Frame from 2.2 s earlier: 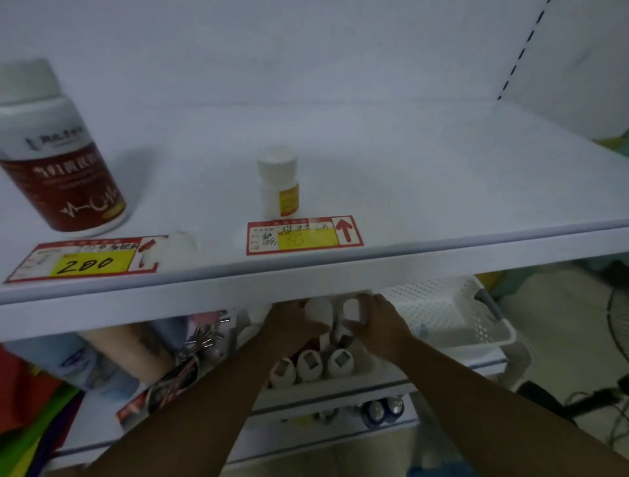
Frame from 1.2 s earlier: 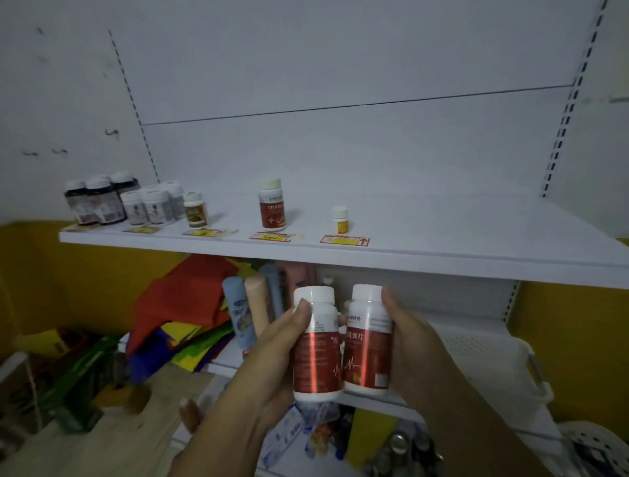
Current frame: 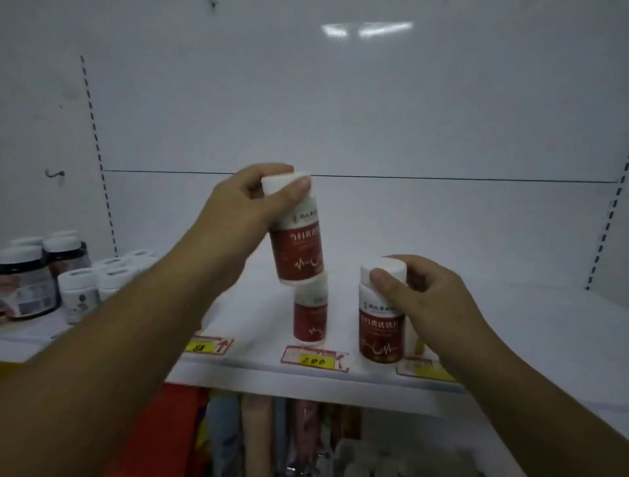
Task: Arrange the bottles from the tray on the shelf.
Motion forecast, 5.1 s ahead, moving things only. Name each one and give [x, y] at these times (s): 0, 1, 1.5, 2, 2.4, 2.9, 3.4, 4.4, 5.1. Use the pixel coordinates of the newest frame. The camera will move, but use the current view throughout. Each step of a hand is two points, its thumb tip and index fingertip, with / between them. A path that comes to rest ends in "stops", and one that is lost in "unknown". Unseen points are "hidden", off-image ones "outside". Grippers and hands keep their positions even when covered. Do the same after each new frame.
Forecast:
white bottle with red label: [295, 231] hidden hidden [319, 264] stops
white bottle with red label: [381, 311] [344, 307] stops
white bottle with red label: hidden hidden hidden hidden outside outside outside outside [303, 206]
white bottle with red label: hidden hidden hidden hidden outside outside outside outside [367, 239]
left hand: [307, 181]/[301, 173] [342, 248]/[339, 249] [430, 282]/[410, 243] outside outside/[357, 452] outside/[358, 458] [369, 450]/[372, 433] outside [317, 187]/[308, 178]
right hand: [382, 273]/[377, 266] [335, 282]/[344, 258] [470, 313]/[468, 262] outside outside outside/[385, 465] [408, 466]/[405, 461] outside [360, 208]/[363, 213]

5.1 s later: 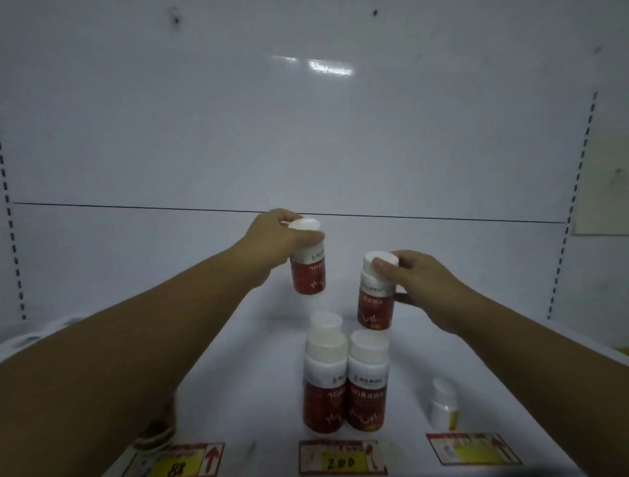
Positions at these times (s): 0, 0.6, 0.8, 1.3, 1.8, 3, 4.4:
white bottle with red label: [307, 257] [330, 313] stops
white bottle with red label: [377, 291] [355, 323] [363, 331] stops
left hand: [323, 234]/[308, 223] [341, 305]/[334, 308] [348, 288]/[330, 269] [533, 441]/[489, 386] outside outside unknown
right hand: [373, 258]/[371, 262] [350, 314]/[345, 318] [380, 295]/[386, 276] [587, 466]/[542, 389] outside outside unknown

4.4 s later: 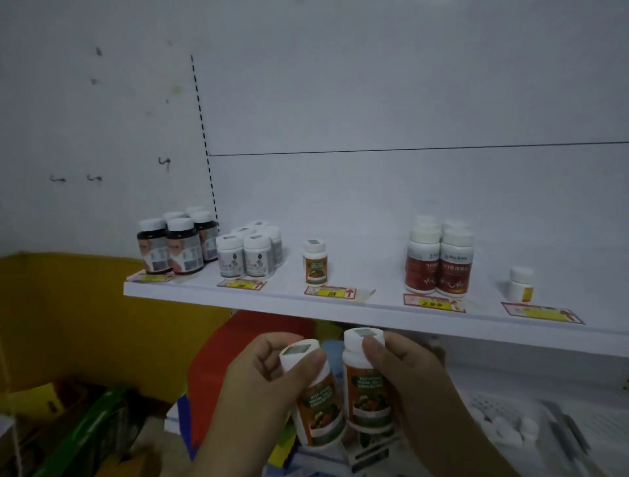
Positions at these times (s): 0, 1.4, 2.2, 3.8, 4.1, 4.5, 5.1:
white bottle with orange and green label: [313, 393] [321, 243] stops
white bottle with orange and green label: [368, 381] [339, 263] stops
small white bottle with yellow label: hidden hidden hidden [499, 420] [569, 418] outside outside
small white bottle with yellow label: hidden hidden hidden [538, 422] [602, 413] outside outside
left hand: [320, 361]/[314, 346] [340, 231]/[336, 233] [506, 290]/[495, 261] [501, 420]/[493, 408] [564, 408]/[564, 407] outside outside
right hand: [365, 350]/[343, 343] [339, 247]/[344, 229] [545, 304]/[531, 273] [533, 419]/[543, 414] [612, 400]/[601, 398] outside outside

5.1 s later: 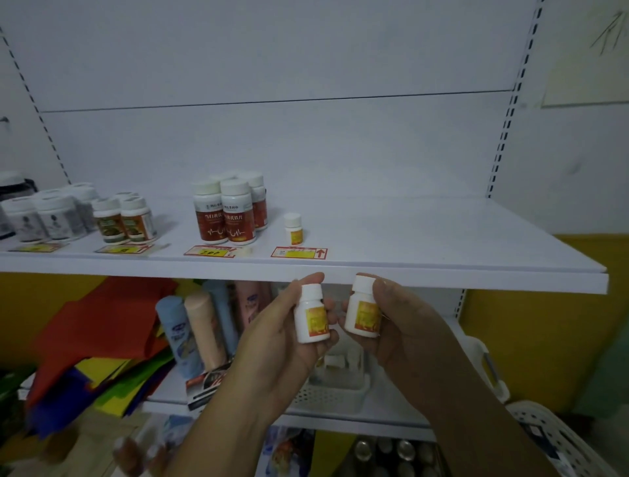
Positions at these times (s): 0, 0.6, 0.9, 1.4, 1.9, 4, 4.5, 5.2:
small white bottle with yellow label: [312, 314] [270, 190] [294, 181] [302, 211] hidden [298, 213] stops
small white bottle with yellow label: [365, 306] [326, 226] [312, 229] stops
small white bottle with yellow label: hidden hidden hidden hidden hidden [328, 352] [335, 319] [306, 193]
small white bottle with yellow label: hidden hidden hidden hidden hidden [345, 342] [364, 318] [350, 203]
left hand: [303, 283]/[331, 275] [275, 183]/[273, 168] [301, 176]/[303, 164] [309, 210]/[307, 205] [330, 194]/[327, 180] [329, 352]/[327, 356] [331, 318]/[334, 288] [314, 177]/[318, 165]
right hand: [377, 287]/[350, 282] [319, 213]/[326, 206] [306, 219]/[314, 212] [304, 231]/[310, 216] [313, 211]/[329, 194] [341, 348]/[347, 339] [365, 311]/[354, 303] [348, 196]/[351, 184]

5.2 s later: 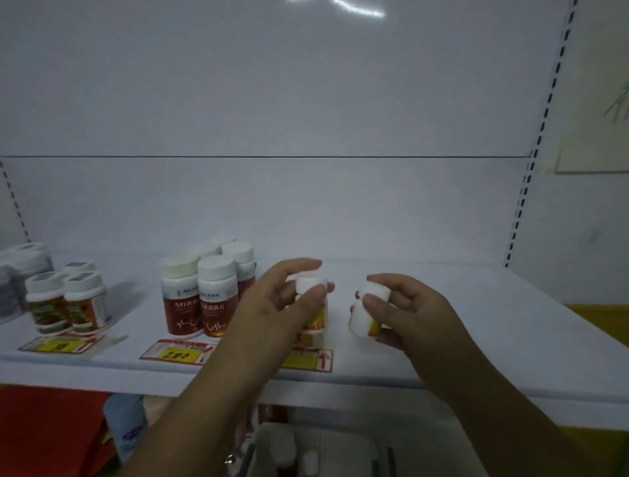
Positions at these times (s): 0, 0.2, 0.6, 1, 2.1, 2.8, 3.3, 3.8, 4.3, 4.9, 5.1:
white bottle with orange and green label: hidden hidden hidden hidden outside outside outside outside [280, 476] [250, 299] [255, 292]
small white bottle with yellow label: [312, 303] [305, 245] [301, 269] [304, 286] hidden [301, 286] stops
small white bottle with yellow label: [369, 310] [340, 278] [325, 299] [319, 297] hidden [316, 297] stops
small white bottle with yellow label: [311, 463] [311, 463] [311, 463] [311, 463] [311, 463] [311, 463] [310, 468] outside [346, 427] [333, 282] [331, 287]
left hand: [325, 286]/[328, 261] [311, 228]/[317, 214] [306, 263]/[315, 247] [307, 279]/[316, 273] [383, 384]/[391, 342] outside/[291, 466] outside/[290, 472] [299, 475]/[302, 454] [275, 457]/[284, 396] [238, 283]/[253, 259] [246, 277]/[257, 262]
right hand: [365, 296]/[367, 277] [332, 266]/[337, 249] [315, 289]/[320, 283] [320, 290]/[318, 294] [395, 386]/[388, 347] outside/[327, 458] [306, 475]/[311, 474] [338, 466]/[331, 451] [353, 414]/[341, 399] [320, 273]/[321, 268] [317, 281]/[314, 278]

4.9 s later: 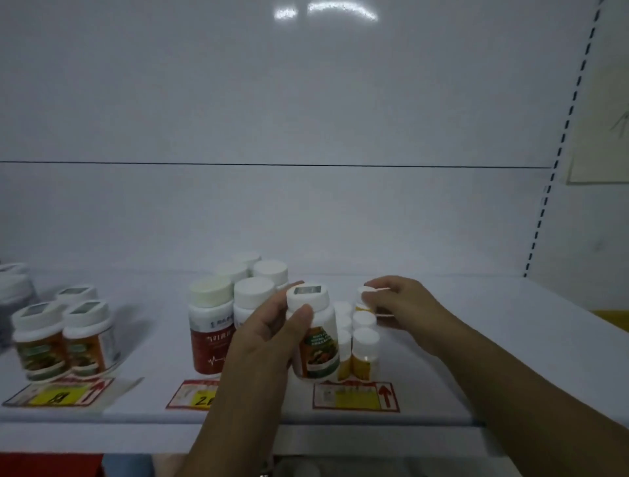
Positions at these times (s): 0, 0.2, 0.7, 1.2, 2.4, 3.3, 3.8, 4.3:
white bottle with orange and green label: [313, 332] [312, 322] [300, 329] [140, 391] hidden [129, 303] stops
small white bottle with yellow label: [367, 300] [363, 306] hidden hidden hidden hidden [389, 289] hidden
left hand: [306, 315]/[312, 284] [304, 306]/[315, 287] [303, 299]/[270, 253] [74, 373]/[113, 308] [74, 267]/[100, 227] outside outside outside
right hand: [361, 292]/[359, 286] [357, 302]/[351, 298] [294, 274]/[275, 265] [79, 364]/[72, 331] [149, 248]/[172, 210] outside outside/[316, 455] outside/[316, 476]

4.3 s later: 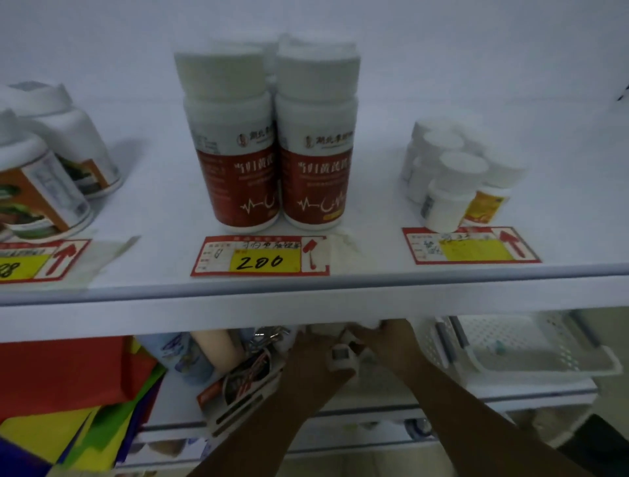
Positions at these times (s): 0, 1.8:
white bottle with red label: [354, 337] outside

